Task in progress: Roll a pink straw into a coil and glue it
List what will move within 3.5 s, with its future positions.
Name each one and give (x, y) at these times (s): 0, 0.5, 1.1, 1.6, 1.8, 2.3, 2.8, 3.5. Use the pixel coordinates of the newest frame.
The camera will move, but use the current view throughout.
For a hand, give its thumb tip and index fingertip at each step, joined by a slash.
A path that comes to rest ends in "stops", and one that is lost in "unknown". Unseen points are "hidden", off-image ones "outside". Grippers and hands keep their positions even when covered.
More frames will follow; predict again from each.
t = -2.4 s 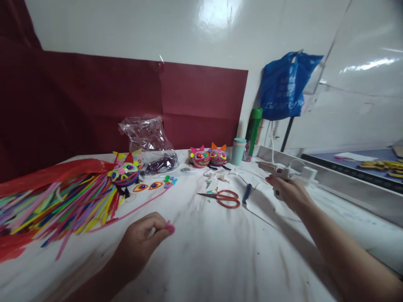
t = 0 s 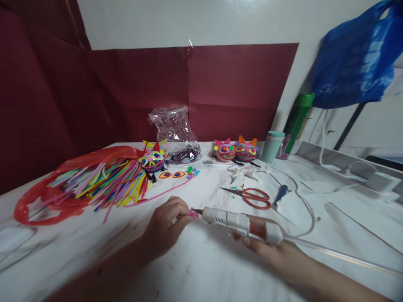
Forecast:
small pink straw coil: (193, 215) (191, 212) (195, 214) (199, 225) (201, 227) (199, 222) (201, 222) (197, 223)
white hot glue gun: (240, 224) (280, 207) (312, 194) (318, 206) stops
left hand: (192, 214)/(190, 224) (193, 215)/(188, 222) (195, 215)/(189, 224) (199, 226)/(194, 234) (201, 229)/(196, 236) (198, 223)/(195, 231) (198, 223)/(197, 230) (195, 222)/(194, 228)

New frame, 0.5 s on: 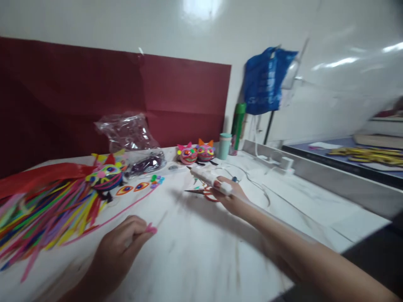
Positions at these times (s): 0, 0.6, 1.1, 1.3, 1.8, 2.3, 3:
small pink straw coil: (151, 229) (155, 230) (159, 240) (160, 242) (159, 237) (161, 236) (158, 238)
white hot glue gun: (231, 200) (253, 183) (250, 194) stops
left hand: (153, 232)/(149, 241) (155, 231)/(149, 242) (159, 241)/(154, 253) (161, 244)/(156, 254) (158, 239)/(155, 249) (158, 239)/(157, 247) (156, 238)/(155, 245)

